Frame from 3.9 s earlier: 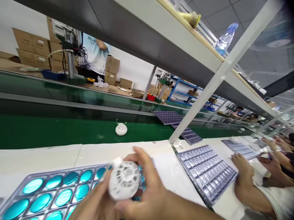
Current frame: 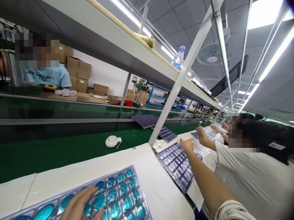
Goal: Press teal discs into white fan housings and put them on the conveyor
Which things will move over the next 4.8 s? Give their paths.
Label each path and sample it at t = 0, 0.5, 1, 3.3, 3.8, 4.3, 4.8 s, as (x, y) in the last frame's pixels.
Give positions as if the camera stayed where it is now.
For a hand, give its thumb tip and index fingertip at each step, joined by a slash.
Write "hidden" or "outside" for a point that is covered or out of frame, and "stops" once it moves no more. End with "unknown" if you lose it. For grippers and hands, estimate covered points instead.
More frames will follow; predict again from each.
white fan housing: hidden (179, 139) hidden (108, 146) (103, 146) stops
white fan housing: hidden hidden hidden (173, 149) (178, 140) (154, 154) outside
right hand: (181, 136)/(185, 136) (180, 138)/(184, 137) (92, 205)/(95, 178) (114, 154)/(117, 140) (170, 138)/(174, 133) unknown

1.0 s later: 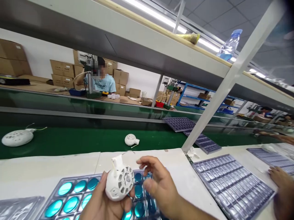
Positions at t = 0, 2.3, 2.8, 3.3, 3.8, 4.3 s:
white fan housing: hidden (217, 160) (224, 150) (195, 160) (106, 190) (118, 193)
right hand: (137, 188)/(137, 166) (148, 149)/(150, 137) (210, 145)/(217, 140) unknown

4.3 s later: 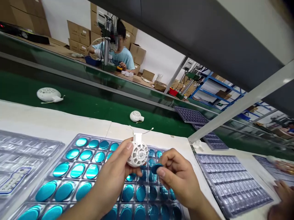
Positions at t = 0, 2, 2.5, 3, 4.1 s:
white fan housing: (138, 154) (175, 124) (173, 120) stops
white fan housing: hidden (248, 156) (247, 155) (246, 154) (141, 156)
teal disc: (157, 169) (164, 124) hidden hidden hidden
left hand: (134, 143)/(139, 139) (144, 148)/(137, 141) unknown
right hand: (155, 168)/(160, 168) (161, 128)/(163, 125) (222, 137)/(229, 136) (236, 148)/(237, 148) (154, 186)/(159, 186)

